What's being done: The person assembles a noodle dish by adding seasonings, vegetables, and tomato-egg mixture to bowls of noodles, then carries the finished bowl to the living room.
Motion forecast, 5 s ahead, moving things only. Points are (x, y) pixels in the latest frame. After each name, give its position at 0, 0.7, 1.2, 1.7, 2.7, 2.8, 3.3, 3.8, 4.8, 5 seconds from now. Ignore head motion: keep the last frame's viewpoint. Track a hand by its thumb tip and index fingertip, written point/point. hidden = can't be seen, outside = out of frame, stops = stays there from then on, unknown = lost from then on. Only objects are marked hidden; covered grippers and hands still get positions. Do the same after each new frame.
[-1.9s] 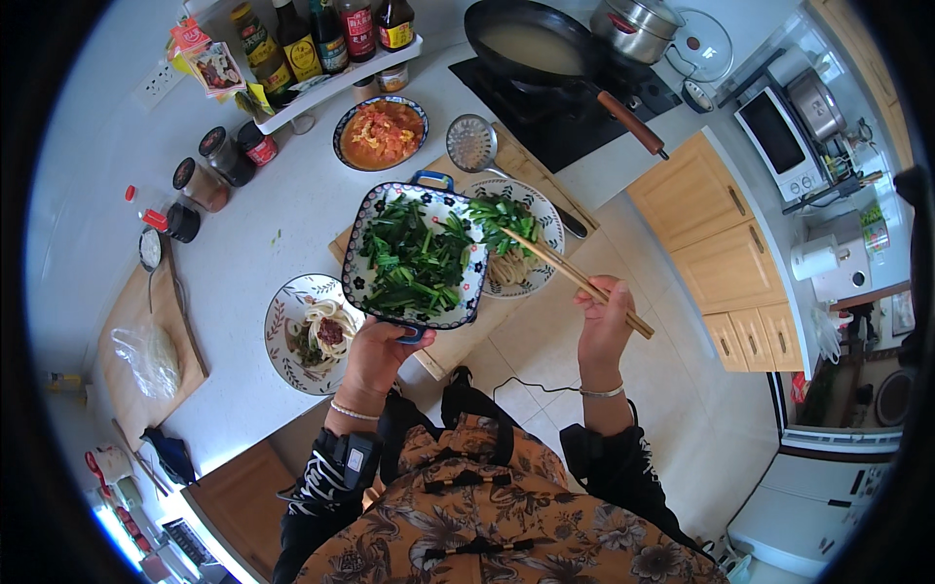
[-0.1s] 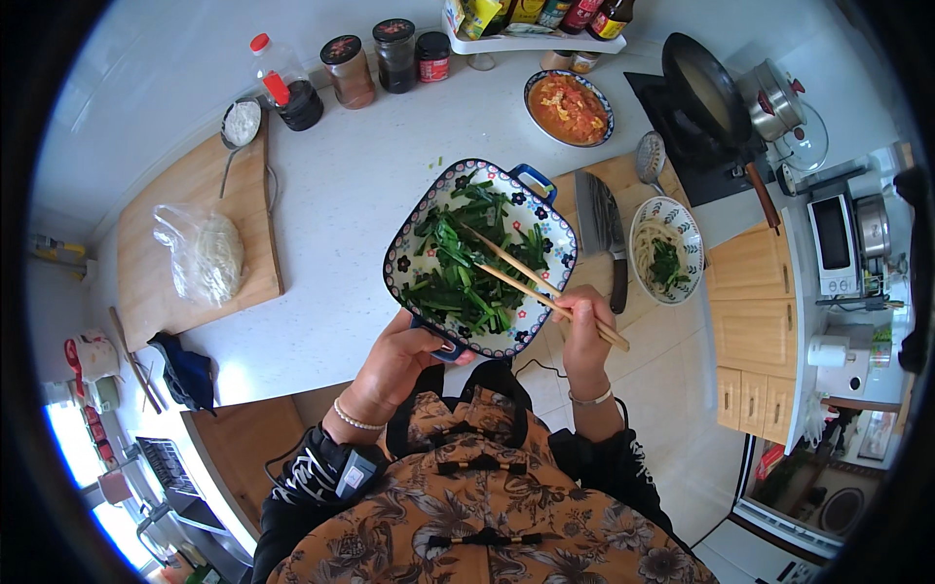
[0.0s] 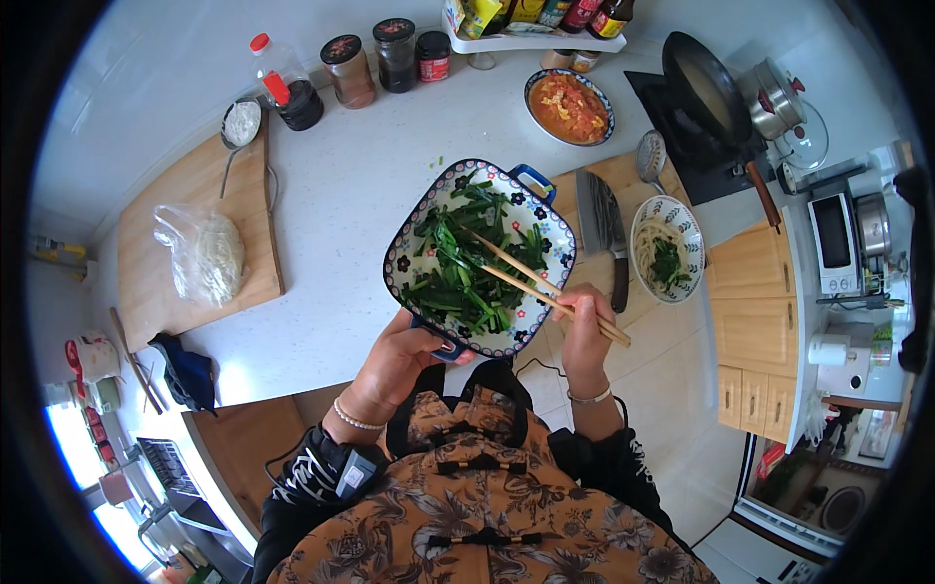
square floral dish of greens: (479, 258) (430, 257) (381, 233) (431, 244) (431, 241) (421, 235) (393, 220) (420, 235) (370, 189) (373, 181)
pair of wooden chopsticks: (548, 291) (555, 303) (567, 320) (538, 315) (572, 305) (584, 312) (560, 320) (502, 326) (573, 329) (581, 327)
left hand: (435, 339)/(453, 305) (395, 327)/(411, 298) (359, 307)/(370, 279) (396, 317)/(411, 286) (396, 312)/(410, 283) (387, 305)/(401, 275) (368, 290)/(380, 266) (388, 304)/(402, 279) (357, 246)/(367, 232) (364, 234)/(373, 222)
right hand: (584, 295)/(558, 302) (602, 302)/(579, 308) (605, 327)/(587, 331) (550, 320)/(546, 316) (650, 313)/(623, 330) (662, 321)/(633, 337) (599, 331)/(581, 336) (506, 329)/(507, 330) (628, 332)/(599, 343) (647, 332)/(619, 343)

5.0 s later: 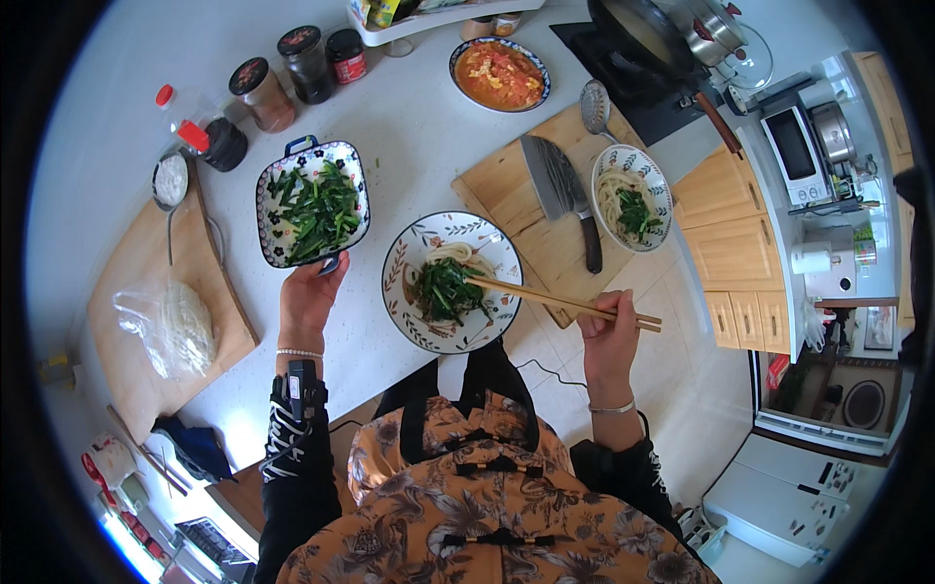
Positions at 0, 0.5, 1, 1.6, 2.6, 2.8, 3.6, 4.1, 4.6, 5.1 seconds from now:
pair of wooden chopsticks: (562, 302) (615, 420) (681, 389) (664, 265) (685, 262) (696, 253) (720, 239) (709, 237) stops
blue-rimmed bowl of tomato and egg: (498, 74) (498, 74) (498, 74) (498, 74) (535, 91) (572, 108) (633, 143) (633, 146) (631, 149) (625, 153)
left hand: (318, 261)/(325, 245) (324, 257)/(327, 237) (325, 270)/(335, 261) (455, 109)/(459, 111) (494, 133)/(490, 120) (528, 153)/(524, 137) (600, 201)/(595, 178) (601, 202)/(594, 178) (599, 204)/(593, 178) (593, 208)/(588, 181)
right hand: (631, 293)/(604, 309) (679, 290)/(672, 336) (710, 275)/(710, 313) (720, 268)/(702, 291) (732, 271)/(716, 291) (742, 266)/(724, 284) (734, 250)/(718, 250) (716, 242)/(709, 243) stops

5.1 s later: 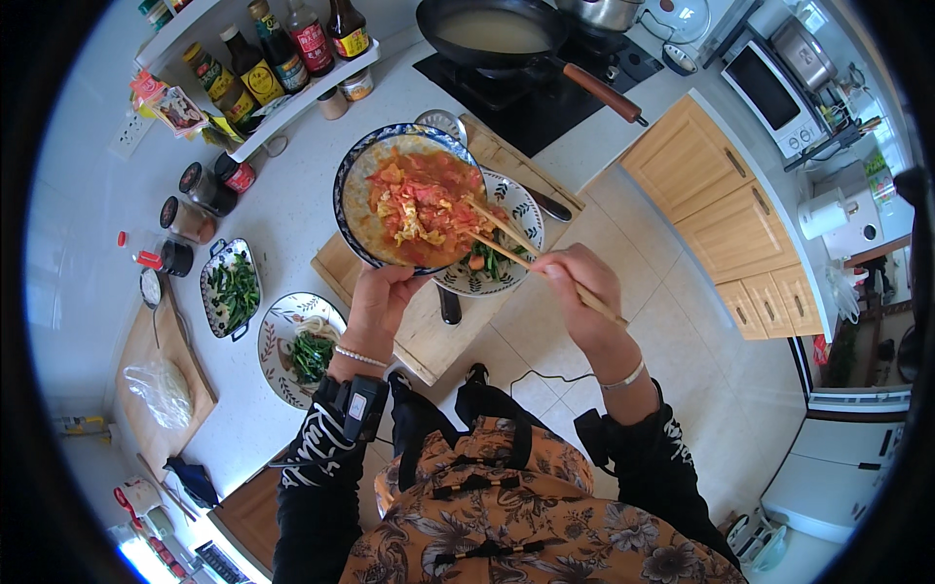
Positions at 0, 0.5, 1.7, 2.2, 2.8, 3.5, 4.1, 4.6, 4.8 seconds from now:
pair of wooden chopsticks: (544, 266) (544, 271) (549, 204) (559, 191) (562, 190) (555, 197) (557, 214) (566, 207) (585, 203)
blue-rimmed bowl of tomato and egg: (409, 199) (403, 201) (411, 173) (398, 192) (402, 190) (400, 183) (408, 182) stops
left hand: (407, 268)/(409, 236) (405, 267)/(407, 240) (422, 255)/(416, 234) (411, 274)/(401, 250) (408, 270)/(403, 243) (399, 264)/(398, 240) (412, 263)/(408, 239) stops
right hand: (550, 266)/(541, 271) (545, 263)/(540, 272) (552, 214)/(548, 209) (564, 200)/(561, 199) (564, 192)/(563, 202) (565, 199)/(561, 206) (556, 214)/(555, 221) (571, 210)/(569, 215) (586, 205)/(586, 211)

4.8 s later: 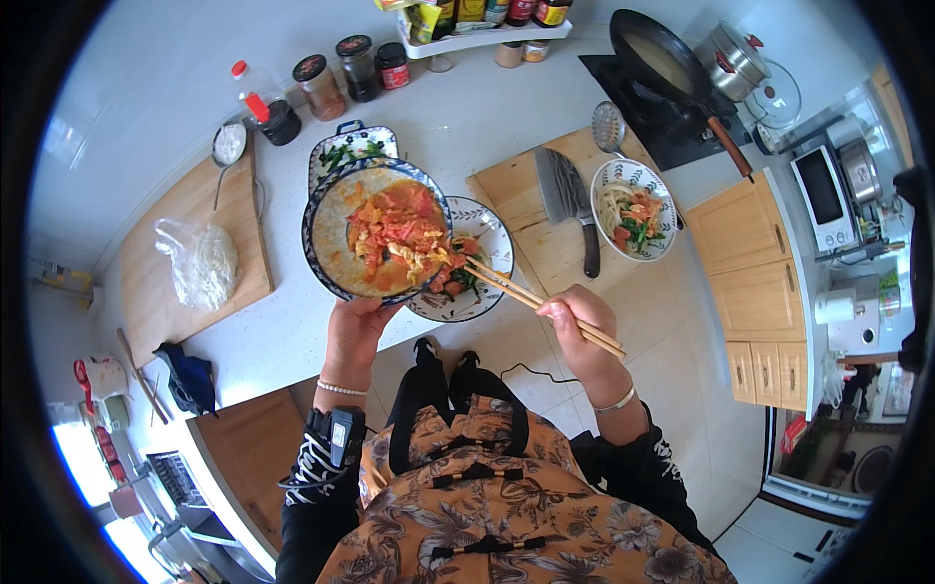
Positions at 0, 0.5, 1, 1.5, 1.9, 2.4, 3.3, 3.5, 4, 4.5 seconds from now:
pair of wooden chopsticks: (544, 307) (529, 303) (556, 294) (519, 302) stops
blue-rimmed bowl of tomato and egg: (377, 232) (378, 236) (388, 239) (337, 280) (163, 336) (122, 347) (115, 349) (126, 351) (102, 355) (98, 351)
dark blue cloth: (187, 378) (187, 378) (187, 378) (187, 378) (187, 378) (168, 392) (202, 345) (220, 315) (264, 326) (251, 325)
left hand: (375, 299)/(377, 268) (381, 302)/(384, 273) (390, 304)/(397, 279) (395, 317)/(404, 295) (255, 364)/(264, 341) (177, 394)/(175, 368) (178, 397)/(188, 369) (180, 402)/(193, 376) (166, 386)/(178, 358) (164, 384)/(172, 351)
right hand: (549, 304)/(546, 310) (535, 301)/(530, 307) (586, 282)/(560, 298) (500, 314)/(496, 316) (286, 361)/(278, 344) (197, 360)/(197, 351) (217, 329)/(223, 314) (239, 299)/(246, 288) (289, 346)/(298, 325) (263, 334)/(261, 309)

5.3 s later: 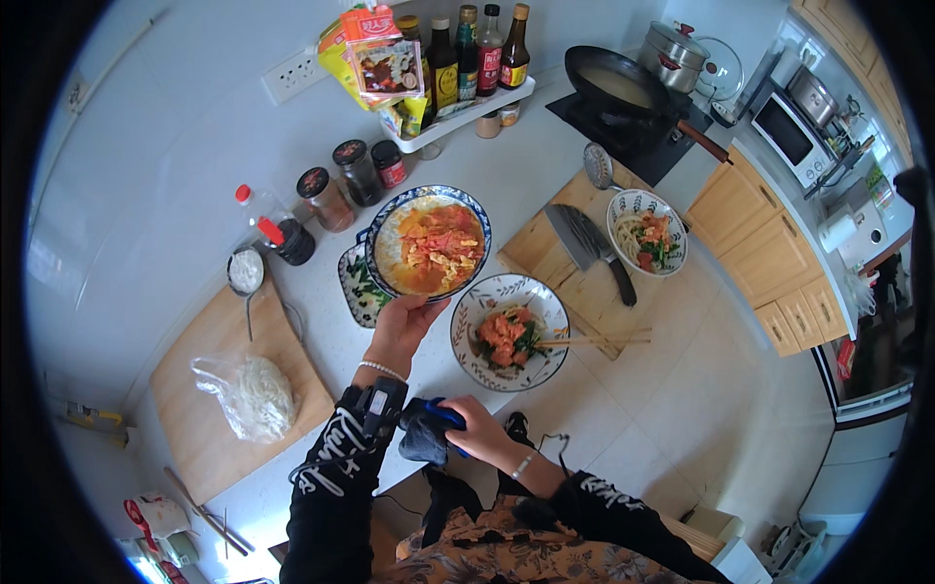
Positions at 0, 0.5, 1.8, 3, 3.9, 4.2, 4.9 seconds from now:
blue-rimmed bowl of tomato and egg: (428, 244) (440, 238) (388, 293) stops
dark blue cloth: (430, 431) (429, 436) (303, 542) hidden hidden hidden hidden
clear plastic bag of noodles: (250, 397) (250, 397) (250, 397) (250, 397) (244, 439) (299, 429) (353, 436)
left hand: (421, 296)/(425, 281) (432, 275)/(435, 264) (302, 545)/(283, 527) outside (207, 444)/(208, 439) (247, 439)/(243, 425) (295, 437)/(298, 436)
right hand: (447, 431)/(440, 405) (444, 442)/(441, 413) (308, 538)/(293, 518) (235, 452)/(231, 436) (248, 417)/(245, 419) (312, 410)/(305, 412) (408, 435)/(400, 433)

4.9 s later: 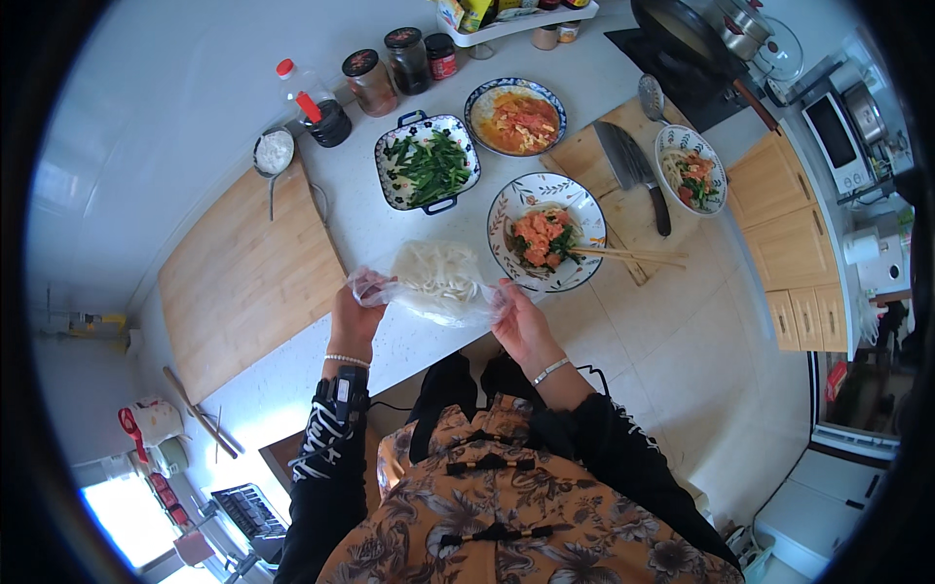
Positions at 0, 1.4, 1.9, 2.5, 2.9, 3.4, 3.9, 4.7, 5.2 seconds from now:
pair of wooden chopsticks: (625, 254) (649, 261) (515, 277) (527, 278) (519, 271) (496, 271) (505, 282) (506, 264) (497, 263)
clear plastic bag of noodles: (434, 282) (444, 270) (451, 271) (453, 270) (456, 273) (460, 275) (457, 277) stops
left hand: (364, 274)/(369, 273) (399, 233)/(415, 233) (397, 237)/(415, 234) (400, 237)/(416, 229) (404, 238)/(421, 236) (406, 243)/(423, 243) (401, 242)/(419, 242) (390, 237)/(409, 229) (394, 239)/(413, 233)
right hand: (512, 286)/(501, 282) (679, 251)/(652, 264) (538, 261)/(522, 283) (562, 261)/(541, 281) (546, 254)/(529, 272) (527, 252)/(503, 268) (556, 270)/(529, 281) (576, 247)/(546, 263) (567, 236)/(537, 253)

